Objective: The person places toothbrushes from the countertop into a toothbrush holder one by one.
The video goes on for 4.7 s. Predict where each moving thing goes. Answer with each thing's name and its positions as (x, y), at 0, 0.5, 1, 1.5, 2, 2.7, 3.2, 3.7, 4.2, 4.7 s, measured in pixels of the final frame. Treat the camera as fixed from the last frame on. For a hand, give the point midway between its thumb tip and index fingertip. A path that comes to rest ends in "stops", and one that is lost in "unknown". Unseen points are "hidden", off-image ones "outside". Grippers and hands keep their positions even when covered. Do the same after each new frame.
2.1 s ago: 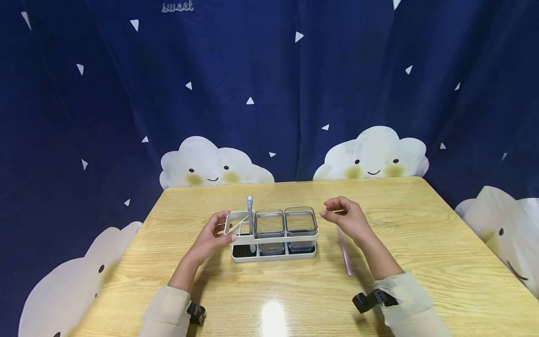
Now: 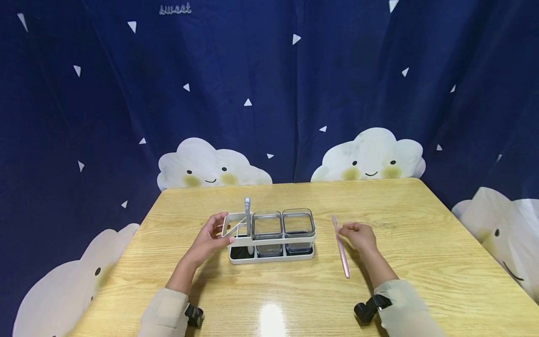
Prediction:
pink toothbrush: (341, 248) (341, 248) (341, 248) (346, 243) (345, 243) (342, 240) (336, 234) (333, 228) (333, 221) (333, 215)
right hand: (343, 229) (339, 232) (338, 234) (341, 232) (342, 227) (338, 224) (337, 219) (335, 215) (334, 210) (336, 203)

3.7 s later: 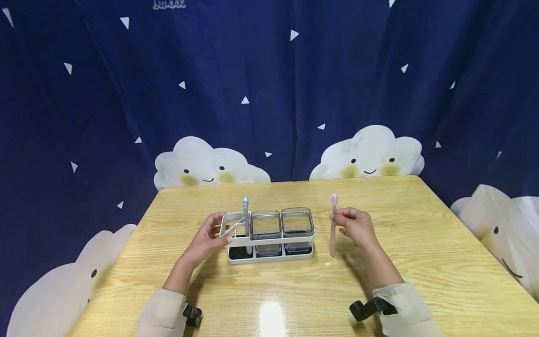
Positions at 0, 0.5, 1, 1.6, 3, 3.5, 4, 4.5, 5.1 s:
pink toothbrush: (333, 227) (332, 221) (332, 214) (323, 208) (280, 202) (263, 205) (249, 210) (249, 216) (248, 228)
right hand: (334, 215) (334, 209) (335, 203) (326, 199) (285, 192) (267, 195) (254, 201) (252, 207) (250, 220)

